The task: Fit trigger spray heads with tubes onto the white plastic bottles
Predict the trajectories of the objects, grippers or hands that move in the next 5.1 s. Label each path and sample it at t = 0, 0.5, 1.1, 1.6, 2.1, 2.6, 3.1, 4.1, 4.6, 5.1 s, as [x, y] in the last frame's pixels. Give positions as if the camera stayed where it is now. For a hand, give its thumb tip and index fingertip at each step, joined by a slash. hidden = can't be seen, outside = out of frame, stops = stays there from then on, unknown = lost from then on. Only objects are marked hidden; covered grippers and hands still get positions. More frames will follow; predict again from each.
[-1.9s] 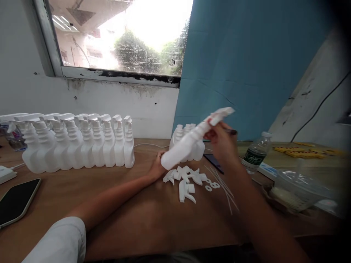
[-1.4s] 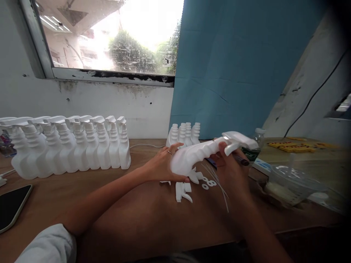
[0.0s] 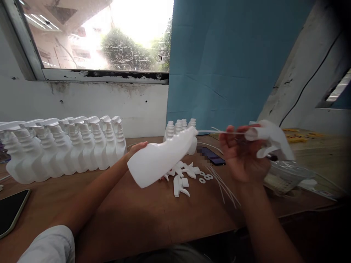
white plastic bottle: [160, 159] [156, 145] [159, 145] [162, 145] stops
white trigger spray head: [271, 139] [252, 128] [214, 141] [207, 138] [166, 164] [158, 166] stops
thin white dip tube: [219, 132] [232, 180] [227, 179] [224, 183] hidden hidden hidden hidden hidden hidden
left hand: [148, 141]/[160, 154] [161, 148]/[153, 138] [162, 151]/[155, 142] [163, 155]/[157, 148] [165, 164]/[167, 160] [158, 154]/[158, 165] [161, 157]/[158, 164] [160, 157]/[158, 168] stops
right hand: [258, 139]/[255, 128] [245, 132]/[242, 138] [214, 142]/[217, 145] [210, 142]/[210, 140] [172, 161]/[170, 161] [175, 160]/[178, 164] [170, 168]/[177, 173] [171, 165]/[177, 172] [169, 167]/[170, 172] [170, 165]/[171, 171]

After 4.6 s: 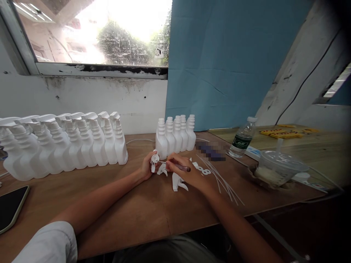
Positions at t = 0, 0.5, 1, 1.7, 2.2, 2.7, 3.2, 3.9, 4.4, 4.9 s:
small dark-handled screwdriver: [179, 167] [180, 166] [179, 165] [178, 167] [179, 164] [179, 164] [178, 168] [176, 173] [175, 174] [210, 154]
left hand: [157, 150]/[156, 162] [158, 151]/[156, 162] [158, 152]/[156, 162] [156, 150]/[156, 162] [157, 150]/[156, 162] [157, 150]/[157, 160] [157, 149]/[159, 160] [157, 149]/[160, 160] [157, 148]/[162, 160] [152, 147]/[151, 152]
right hand: [167, 163]/[169, 167] [168, 160]/[170, 166] [168, 158]/[170, 166] [167, 161]/[165, 167] [169, 159]/[166, 166] [168, 158]/[166, 166] [166, 162]/[162, 168] [166, 168]/[160, 172] [164, 170]/[157, 167] [196, 153]/[196, 162]

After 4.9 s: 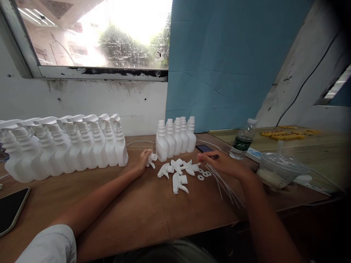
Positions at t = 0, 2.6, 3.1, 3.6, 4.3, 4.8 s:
white plastic bottle: [121, 148] [173, 153] [163, 175] [154, 157] [149, 146] [152, 145]
white trigger spray head: [151, 159] [184, 187] stops
white trigger spray head: [115, 118] [204, 126] [216, 131] [254, 117] [237, 118] [211, 143]
thin white dip tube: hidden hidden hidden [218, 147] [249, 173] [238, 178]
left hand: [153, 149]/[151, 155] [173, 174]/[172, 144] unknown
right hand: [197, 156]/[197, 165] [191, 127]/[197, 134] [203, 143]/[192, 138] [255, 121]/[238, 122] [230, 124]/[236, 133] [208, 147]/[207, 149]

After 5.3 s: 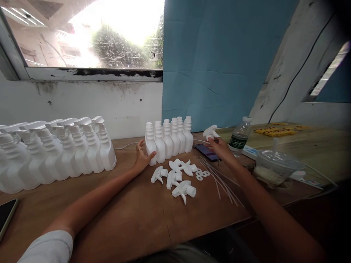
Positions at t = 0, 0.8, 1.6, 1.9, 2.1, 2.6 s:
white trigger spray head: [211, 132] [162, 164] [154, 170] [155, 171] [155, 169] [153, 167]
small dark-handled screwdriver: hidden hidden [179, 167] [179, 173] [176, 176] [171, 174]
thin white dip tube: [240, 181] [246, 189] stops
left hand: [155, 151]/[144, 141] [161, 168]/[161, 165] [154, 158]/[155, 170] [155, 160]/[154, 170] [154, 160]/[154, 169] [151, 158]/[154, 169]
right hand: [208, 137]/[206, 138] [164, 170]/[162, 168] [172, 163]/[173, 171] [171, 167]/[180, 179] [169, 169]/[181, 182] [166, 166]/[170, 178]

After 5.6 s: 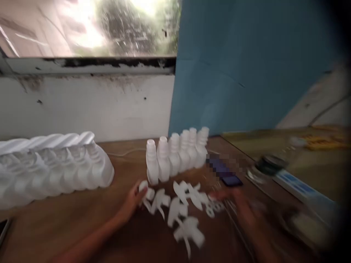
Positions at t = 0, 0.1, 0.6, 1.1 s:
white trigger spray head: [146, 191] [142, 197] [144, 202] [142, 207]
small dark-handled screwdriver: hidden hidden [250, 220] [253, 233]
left hand: [146, 190]/[146, 193] [146, 190]/[144, 194] [149, 193]/[143, 199] [128, 185]/[125, 178]

